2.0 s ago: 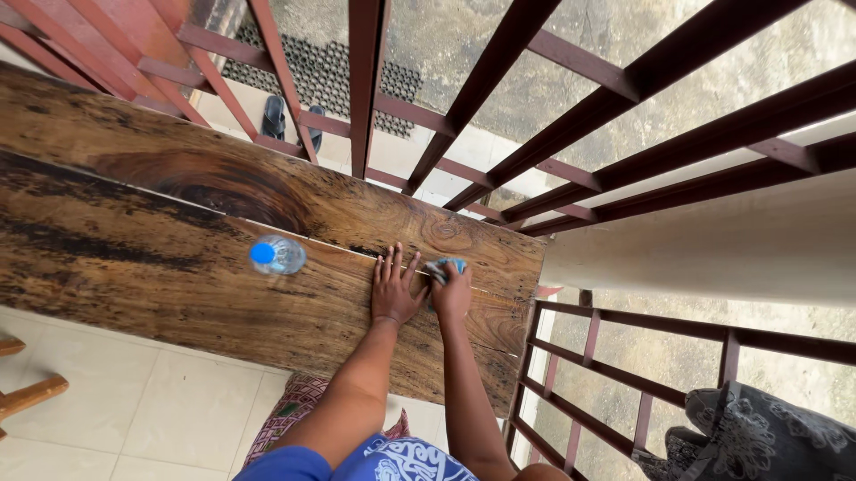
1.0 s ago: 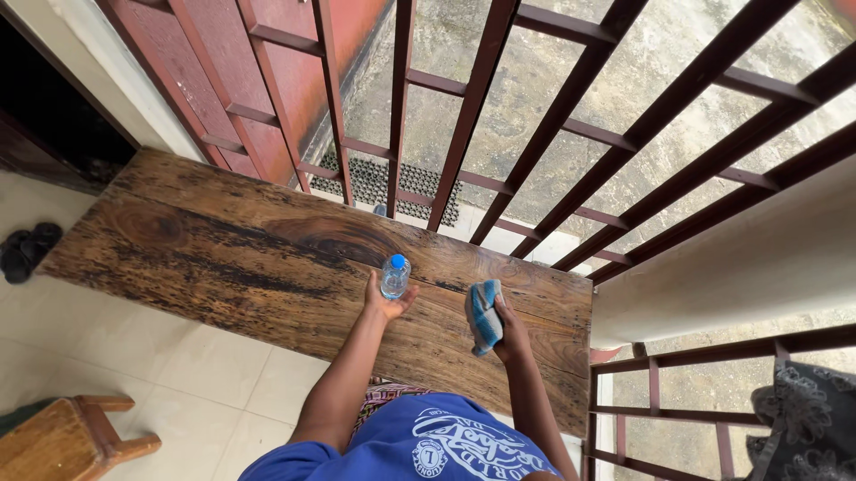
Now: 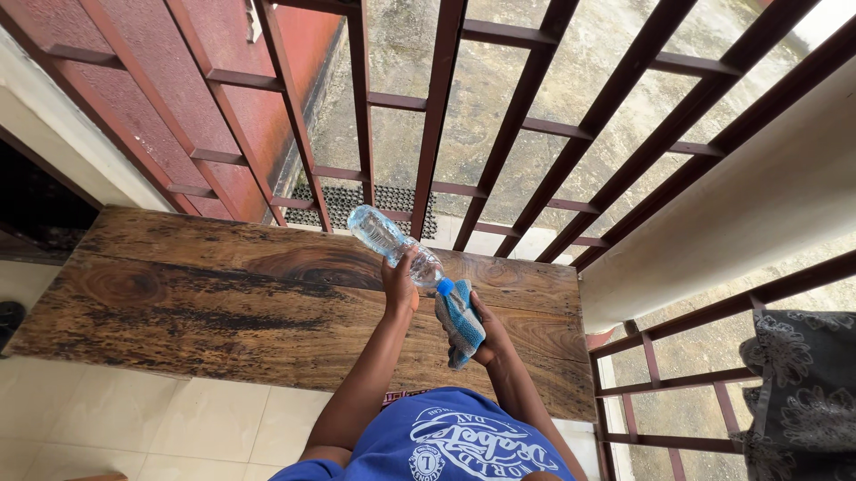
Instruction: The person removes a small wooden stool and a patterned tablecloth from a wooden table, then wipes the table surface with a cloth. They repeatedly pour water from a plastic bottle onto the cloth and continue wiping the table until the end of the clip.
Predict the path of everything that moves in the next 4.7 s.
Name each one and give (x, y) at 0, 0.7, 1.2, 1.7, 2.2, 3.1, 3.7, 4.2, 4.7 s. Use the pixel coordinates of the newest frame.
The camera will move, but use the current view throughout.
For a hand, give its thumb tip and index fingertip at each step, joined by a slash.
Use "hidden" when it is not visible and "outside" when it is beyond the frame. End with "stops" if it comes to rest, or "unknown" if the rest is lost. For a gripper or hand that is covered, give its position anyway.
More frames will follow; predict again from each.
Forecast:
clear plastic water bottle with blue cap: (397, 247) (395, 254) (401, 261) (393, 254) (371, 257) (358, 268) (348, 295) (330, 300) (338, 298)
blue and grey cloth: (459, 322) (446, 337) (445, 343) (446, 338) (439, 334) (434, 337) (444, 333) (448, 343) (460, 339)
left hand: (414, 249)/(410, 244) (426, 267)/(399, 245) (437, 279)/(410, 251) (434, 274)/(400, 242) (421, 274)/(389, 249) (391, 271)/(363, 259) (331, 279)/(354, 281) (310, 313)/(343, 294) (397, 307)/(386, 312)
right hand: (476, 292)/(451, 301) (460, 301)/(438, 310) (457, 307)/(436, 315) (460, 304)/(437, 310) (451, 300)/(429, 309) (441, 302)/(420, 316) (455, 305)/(435, 314) (461, 315)/(441, 323) (468, 321)/(456, 325)

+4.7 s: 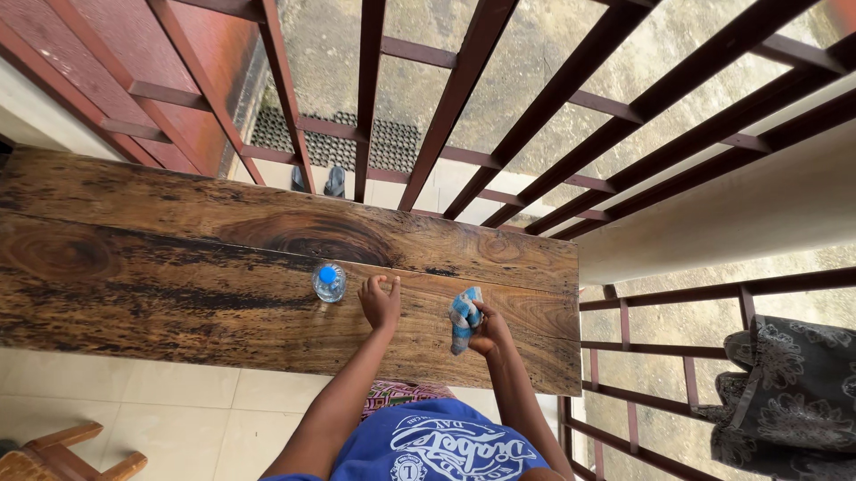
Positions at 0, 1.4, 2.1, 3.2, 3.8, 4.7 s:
blue and grey cloth: (465, 317) (509, 230) (495, 222) (439, 246) (432, 267) (515, 262)
left hand: (397, 279)/(384, 282) (409, 278)/(378, 262) (409, 279)/(378, 262) (402, 275)/(371, 257) stops
right hand: (475, 298)/(461, 301) (496, 233)/(501, 232) (485, 223)/(490, 220) (436, 258)/(435, 246) (430, 281)/(426, 270) (502, 264)/(511, 261)

